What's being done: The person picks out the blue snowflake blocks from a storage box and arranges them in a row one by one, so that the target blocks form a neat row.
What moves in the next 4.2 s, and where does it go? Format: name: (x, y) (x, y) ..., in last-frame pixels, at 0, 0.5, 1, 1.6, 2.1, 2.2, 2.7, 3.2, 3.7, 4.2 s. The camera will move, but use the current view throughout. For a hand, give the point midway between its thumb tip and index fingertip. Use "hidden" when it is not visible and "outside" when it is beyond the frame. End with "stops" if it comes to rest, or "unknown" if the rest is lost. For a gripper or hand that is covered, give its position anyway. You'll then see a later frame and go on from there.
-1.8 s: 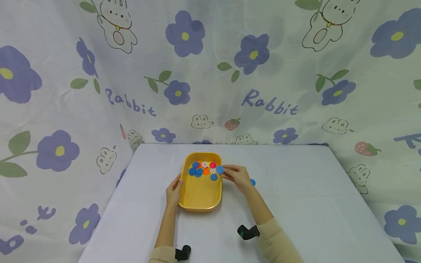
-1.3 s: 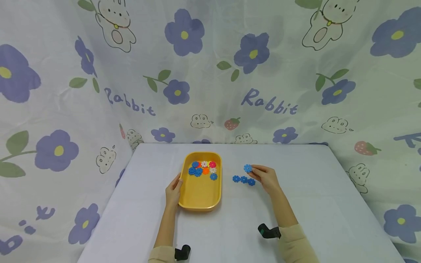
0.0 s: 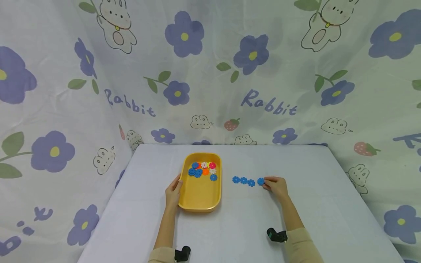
right hand: (263, 181) (262, 181) (257, 178) (217, 172) (198, 173) stops

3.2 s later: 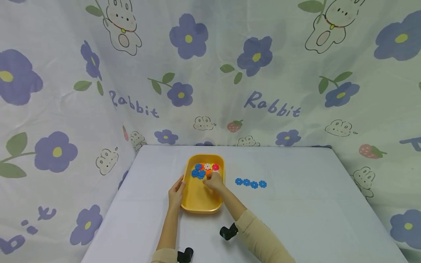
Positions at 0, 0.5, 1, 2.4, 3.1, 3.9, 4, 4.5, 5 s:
blue snowflake block: hidden hidden hidden (189, 195) (186, 204) (187, 201) (188, 198) (195, 187) (202, 182)
right hand: (201, 181) (201, 178) (201, 177) (185, 194) (181, 207) (184, 200) (184, 198) (192, 187) (200, 182)

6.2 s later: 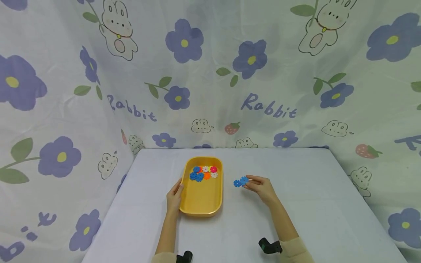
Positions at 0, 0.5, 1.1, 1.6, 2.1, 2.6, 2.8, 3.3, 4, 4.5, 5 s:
blue snowflake block: (244, 180) (263, 183) (271, 186) (269, 186) (268, 186) (268, 186) (268, 186) (268, 185) (268, 185) stops
right hand: (244, 182) (264, 185) (274, 188) (271, 188) (271, 188) (271, 188) (271, 188) (267, 186) (265, 183) (266, 188) (263, 190)

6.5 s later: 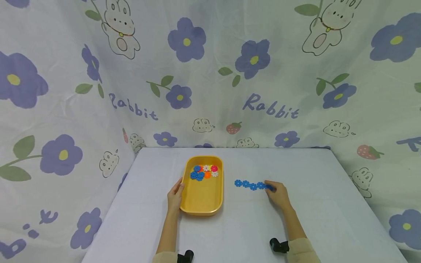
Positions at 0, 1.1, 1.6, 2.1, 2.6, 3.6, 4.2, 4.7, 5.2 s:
blue snowflake block: (201, 175) (201, 175) (201, 175) (201, 175) (200, 176) (190, 178) (191, 183) (195, 178) (202, 176)
right hand: (263, 188) (251, 176) (219, 172) (201, 175) (197, 178) (183, 183) (187, 184) (192, 179) (201, 177)

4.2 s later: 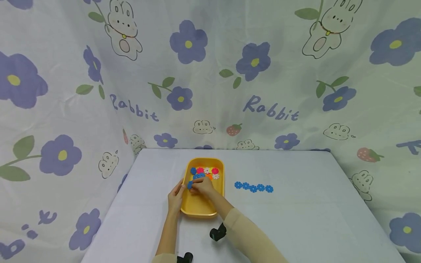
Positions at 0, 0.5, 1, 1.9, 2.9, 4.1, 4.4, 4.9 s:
blue snowflake block: (191, 185) (195, 179) (202, 178) (226, 174) (258, 177) (284, 188) (282, 190) (280, 190)
right hand: (187, 186) (192, 181) (201, 178) (225, 174) (260, 178) (287, 190) (285, 191) (282, 191)

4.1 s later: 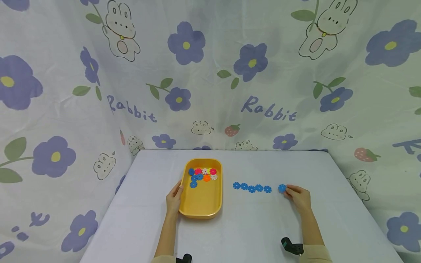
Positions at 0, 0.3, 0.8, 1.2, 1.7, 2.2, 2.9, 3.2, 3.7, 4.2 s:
blue snowflake block: (282, 188) (281, 190) (278, 190) (277, 190) (276, 190) (276, 188) (274, 190) stops
right hand: (285, 190) (284, 192) (281, 192) (279, 192) (279, 192) (271, 188) (263, 189) (262, 190) (263, 191) (267, 192)

